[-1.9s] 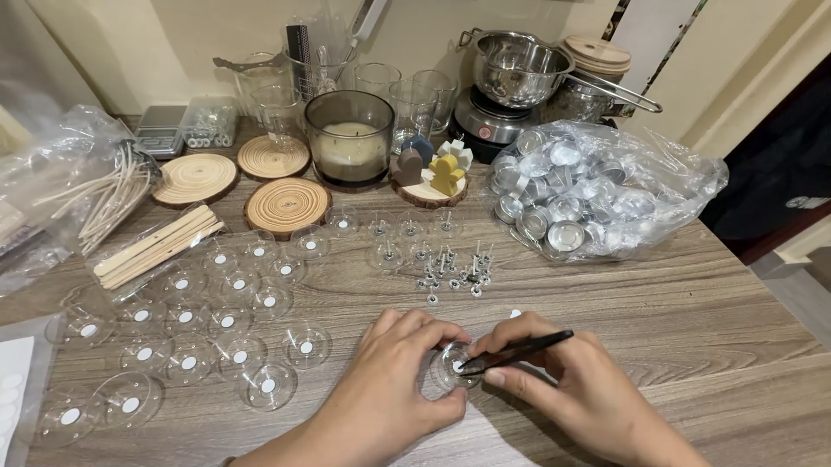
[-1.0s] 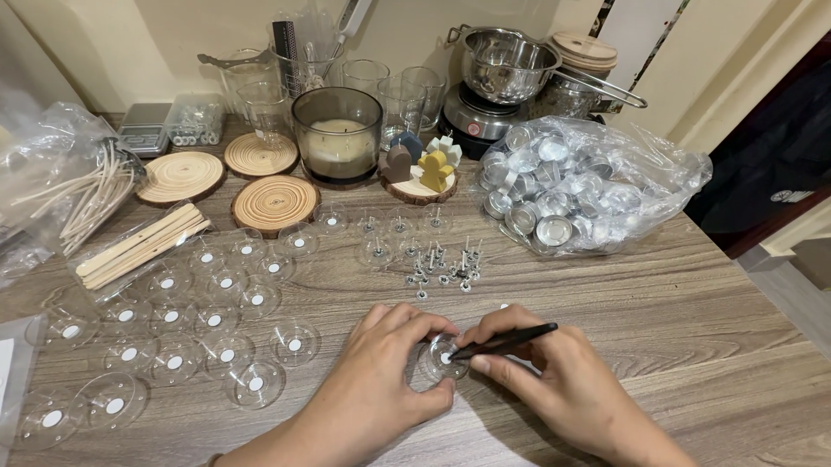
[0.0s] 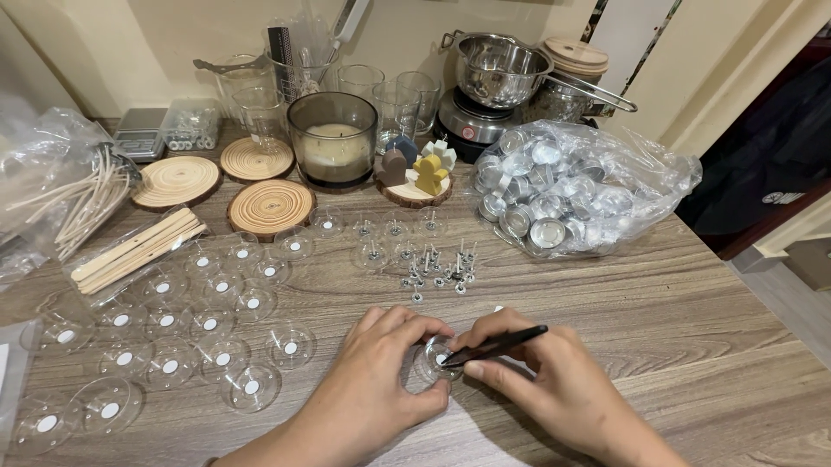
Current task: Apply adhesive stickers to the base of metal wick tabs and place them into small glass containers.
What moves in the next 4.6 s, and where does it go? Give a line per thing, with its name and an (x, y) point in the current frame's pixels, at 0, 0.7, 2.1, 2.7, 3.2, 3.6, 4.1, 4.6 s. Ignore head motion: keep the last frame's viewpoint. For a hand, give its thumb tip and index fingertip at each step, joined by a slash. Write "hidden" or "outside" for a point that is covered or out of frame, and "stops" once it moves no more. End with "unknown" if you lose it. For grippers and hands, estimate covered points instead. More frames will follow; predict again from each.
black tweezers: (495, 346) (508, 328) (557, 284) (556, 277) (512, 282) (532, 302) (514, 342) (513, 346)
wick with metal tab: (461, 287) (461, 287) (461, 287) (461, 287) (459, 292) (455, 316) (444, 353) (443, 355)
right hand: (470, 372)/(466, 349) (483, 350)/(477, 331) (538, 296)/(531, 279) (542, 289)/(528, 274) (497, 291)/(491, 276) (519, 315)/(505, 297) (511, 352)/(495, 337) (508, 356)/(492, 340)

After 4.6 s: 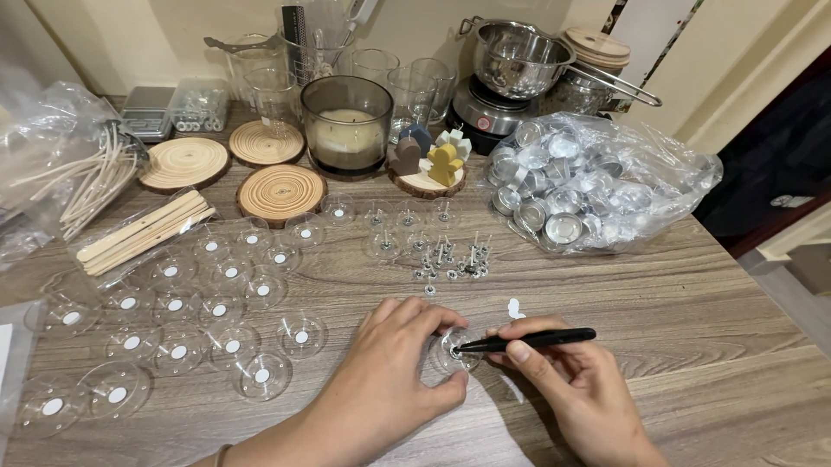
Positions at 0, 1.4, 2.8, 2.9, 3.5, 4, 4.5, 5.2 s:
black tweezers: (526, 341) (596, 303) (596, 296) (578, 298) (519, 364) (513, 366) (512, 364) (574, 315)
small clear candle cup: (454, 352) (416, 324) (357, 245) stops
small clear candle cup: (338, 210) (338, 210) (423, 369) (442, 387) (449, 370) stops
wick with metal tab: (456, 349) (417, 325) (357, 246) stops
left hand: (457, 384)/(453, 331) (419, 350)/(418, 299) (428, 400)/(426, 345) (445, 419)/(443, 360) (448, 403)/(447, 339) stops
right hand: (520, 351)/(504, 335) (587, 314)/(576, 286) (605, 296)/(582, 278) (586, 301)/(571, 284) (493, 386)/(484, 361) (490, 385)/(477, 363) (487, 386)/(477, 361) (544, 332)/(535, 315)

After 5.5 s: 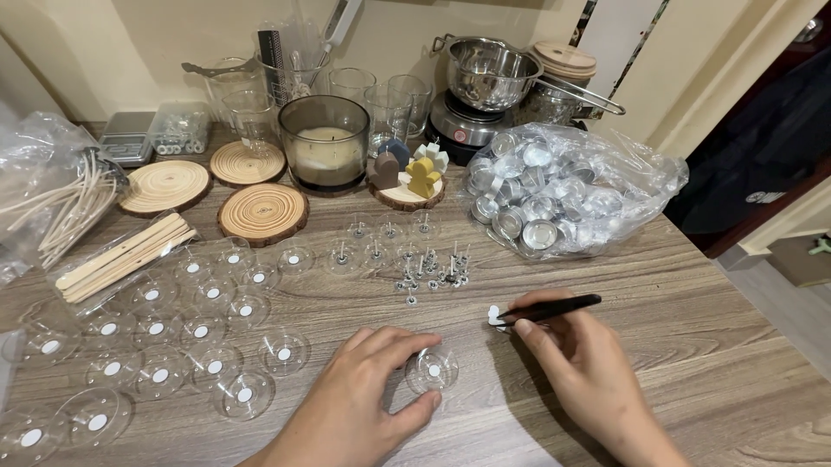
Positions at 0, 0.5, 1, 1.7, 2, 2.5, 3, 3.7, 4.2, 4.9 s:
black tweezers: (548, 310) (515, 297) (471, 301) (499, 370) (497, 371) (497, 372) (490, 371) (564, 347) (567, 342) (558, 337)
small clear candle cup: (431, 370) (425, 362) (423, 367) (416, 369) (418, 366) (420, 366) (419, 365) (375, 305) (318, 216) (330, 234)
wick with metal tab: (412, 298) (412, 298) (411, 298) (420, 366) (423, 365) (424, 365) (422, 365) (376, 306) (318, 218) (330, 236)
left hand: (433, 405)/(429, 345) (431, 394)/(421, 338) (432, 396)/(419, 337) (427, 398)/(419, 338) (428, 397)/(422, 335) (430, 396)/(421, 334) (428, 396)/(422, 332) (384, 339)/(375, 293) (327, 236)/(315, 202) (304, 275)/(283, 238)
right hand: (516, 326)/(519, 307) (483, 313)/(482, 293) (444, 311)/(443, 297) (473, 380)/(474, 363) (470, 383)/(472, 366) (471, 388)/(466, 360) (460, 390)/(459, 367) (528, 351)/(531, 328) (530, 346)/(534, 325) (521, 345)/(524, 323)

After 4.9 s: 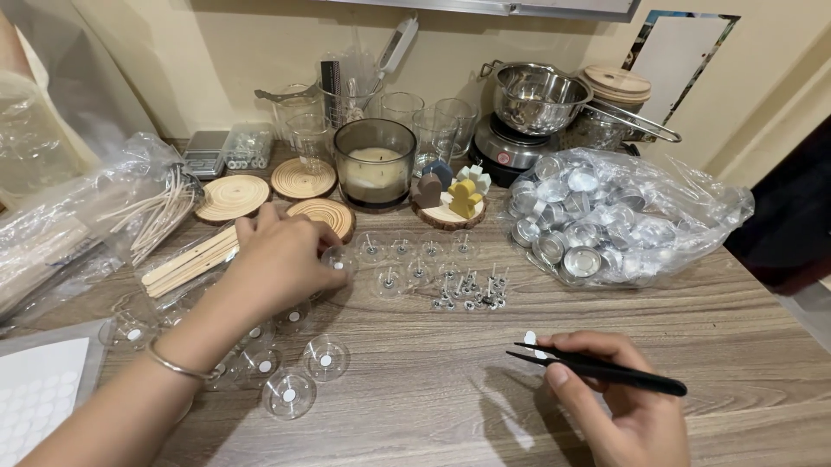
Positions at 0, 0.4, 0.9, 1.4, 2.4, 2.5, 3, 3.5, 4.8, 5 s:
black tweezers: (599, 368) (589, 349) (532, 398) stops
small clear candle cup: (338, 262) (444, 377) (463, 390) stops
left hand: (348, 285)/(331, 249) (448, 406)/(448, 349) (470, 423)/(466, 366) stops
right hand: (558, 373)/(562, 351) (559, 363)/(569, 331) (511, 418)/(504, 386) (507, 419)/(500, 387) (505, 414)/(499, 386) (504, 415)/(499, 386) (505, 415)/(502, 386) stops

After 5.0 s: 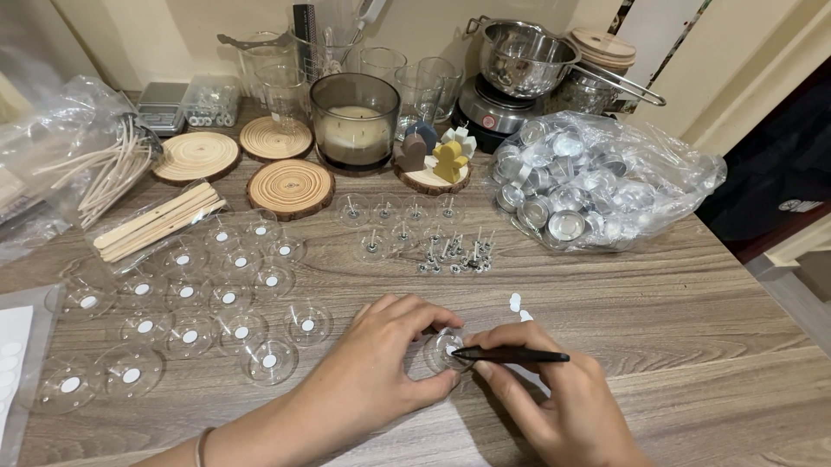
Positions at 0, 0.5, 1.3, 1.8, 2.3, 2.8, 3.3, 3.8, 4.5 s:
black tweezers: (510, 355) (508, 356) (507, 359) (509, 355) (576, 297) (579, 282) (535, 258) (558, 296) (514, 337)
small clear candle cup: (448, 352) (448, 345) (447, 352) (448, 353) (449, 347) (444, 348) (449, 334) (446, 334) (444, 341)
wick with metal tab: hidden hidden hidden hidden hidden (470, 267) (479, 259) (480, 301) (448, 338)
left hand: (453, 378)/(453, 323) (453, 375)/(452, 322) (459, 385)/(436, 335) (460, 385)/(439, 333) (458, 380)/(446, 323) (462, 378)/(442, 324) (454, 366)/(441, 316) (450, 367)/(445, 314) (447, 369)/(445, 310)
right hand: (487, 370)/(489, 343) (486, 370)/(485, 342) (480, 378)/(486, 346) (486, 370)/(488, 343) (545, 310)/(557, 297) (549, 298)/(554, 279) (514, 268)/(521, 259) (529, 312)/(540, 296) (491, 350)/(491, 337)

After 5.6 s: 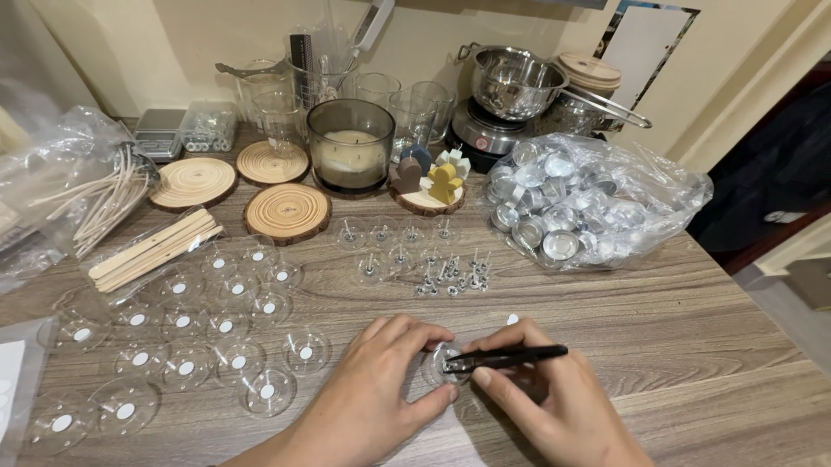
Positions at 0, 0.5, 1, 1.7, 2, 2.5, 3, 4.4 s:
black tweezers: (505, 358) (558, 331) (569, 331) (534, 328) (508, 355) (506, 352) (504, 350) (541, 327)
small clear candle cup: (445, 366) (316, 265) (335, 270) stops
small clear candle cup: (306, 350) (306, 350) (306, 350) (439, 358) stops
wick with metal tab: (448, 366) (318, 266) (335, 271) stops
left hand: (449, 399)/(443, 340) (328, 278)/(314, 248) (350, 332)/(313, 300) (449, 384)/(445, 306) stops
right hand: (480, 377)/(479, 356) (531, 343)/(537, 327) (533, 341)/(544, 327) (517, 352)/(509, 323) (491, 376)/(487, 346) (487, 372)/(478, 355) (484, 370)/(475, 353) (516, 344)/(511, 331)

